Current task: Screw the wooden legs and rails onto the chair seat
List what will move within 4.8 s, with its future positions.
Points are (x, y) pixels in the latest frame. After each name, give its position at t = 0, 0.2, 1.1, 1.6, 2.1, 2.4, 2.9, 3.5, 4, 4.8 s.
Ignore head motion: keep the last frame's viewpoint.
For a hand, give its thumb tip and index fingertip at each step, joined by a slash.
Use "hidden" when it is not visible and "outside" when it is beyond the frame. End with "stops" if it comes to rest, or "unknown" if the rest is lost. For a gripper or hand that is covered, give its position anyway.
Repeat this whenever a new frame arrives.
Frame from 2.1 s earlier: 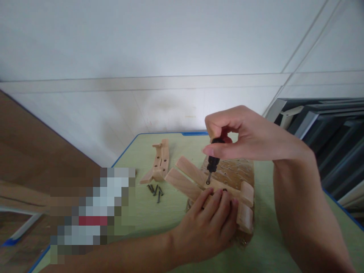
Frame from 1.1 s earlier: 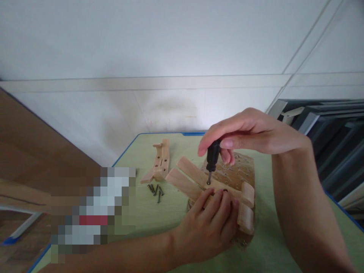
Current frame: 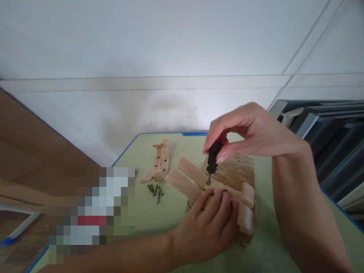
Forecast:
right hand: (216, 163)/(208, 153) (214, 162)/(212, 154) (206, 160)/(234, 142) (203, 155)/(234, 140) (215, 161)/(201, 153) (219, 152)/(197, 152) (221, 153)/(199, 157) (218, 156)/(200, 156) (221, 161)/(200, 153) (211, 159)/(219, 151)

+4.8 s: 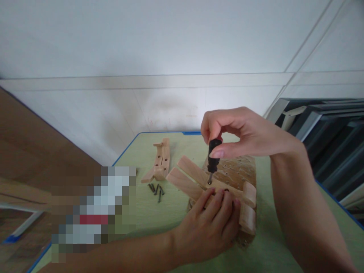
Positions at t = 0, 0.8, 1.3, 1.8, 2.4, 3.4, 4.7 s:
right hand: (212, 159)/(220, 151) (207, 151)/(237, 142) (208, 156)/(241, 140) (224, 153)/(201, 155) (223, 153)/(208, 154) (218, 156)/(217, 150) (209, 148)/(237, 141)

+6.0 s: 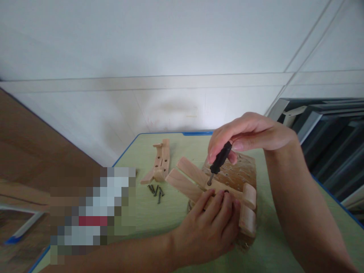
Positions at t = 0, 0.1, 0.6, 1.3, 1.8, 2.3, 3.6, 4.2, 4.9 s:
right hand: (233, 150)/(212, 157) (232, 150)/(213, 157) (227, 149)/(209, 156) (229, 157)/(211, 157) (228, 165)/(212, 155) (224, 170)/(217, 154) (235, 154)/(216, 167) (232, 161)/(214, 162) (221, 158)/(217, 155)

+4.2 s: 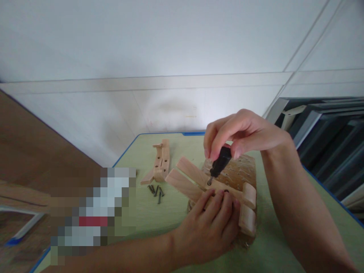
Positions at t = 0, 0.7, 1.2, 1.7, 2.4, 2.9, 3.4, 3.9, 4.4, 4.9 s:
small black-handled screwdriver: (220, 163) (215, 161) (215, 159) (216, 157) (212, 157) (214, 161) (216, 162) stops
left hand: (238, 235)/(237, 208) (238, 240)/(236, 210) (238, 239)/(236, 209) (238, 237)/(237, 210) (240, 241)/(237, 210) (239, 238)/(237, 210) (239, 241)/(237, 210) (236, 234)/(238, 210) (240, 240)/(238, 210) (241, 244)/(237, 210)
right hand: (231, 160)/(214, 161) (220, 158)/(216, 155) (211, 151)/(220, 151) (211, 139)/(237, 141) (205, 139)/(212, 146) (227, 153)/(202, 157) (227, 153)/(201, 155) (223, 159)/(203, 160) (218, 166)/(205, 161) (218, 178)/(220, 162)

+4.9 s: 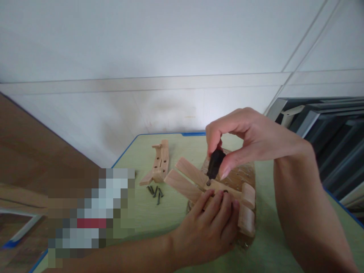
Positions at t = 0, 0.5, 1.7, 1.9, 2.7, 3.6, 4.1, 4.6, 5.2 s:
small black-handled screwdriver: (214, 165) (213, 161) (214, 158) (215, 159) (217, 160) (207, 160) (202, 161) (203, 160) (206, 159)
left hand: (240, 244)/(236, 210) (238, 239)/(236, 210) (238, 240)/(237, 209) (235, 236)/(238, 208) (253, 272)/(237, 222) (220, 148)/(212, 143) (222, 151)/(201, 146) (220, 151)/(201, 142) (222, 152)/(207, 143)
right hand: (216, 179)/(218, 163) (212, 173)/(221, 157) (208, 159)/(221, 148) (206, 157)/(230, 147) (203, 152)/(233, 141) (203, 151)/(213, 149) (244, 196)/(238, 186) (244, 195)/(239, 187) (245, 203)/(238, 186)

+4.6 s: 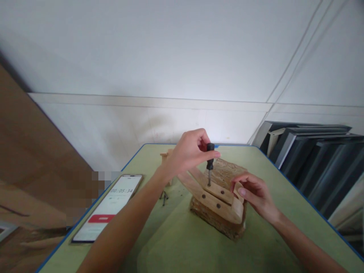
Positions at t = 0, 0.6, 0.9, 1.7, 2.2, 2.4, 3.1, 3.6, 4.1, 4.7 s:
left hand: (222, 155)/(209, 149) (223, 156)/(213, 150) (221, 156)/(215, 151) (215, 150)/(220, 150) (230, 150)/(223, 154) (227, 150)/(226, 152) (220, 150)/(214, 148) (225, 152)/(220, 148) (226, 155)/(225, 147) (221, 153)/(228, 148)
right hand: (237, 190)/(234, 185) (238, 197)/(234, 185) stops

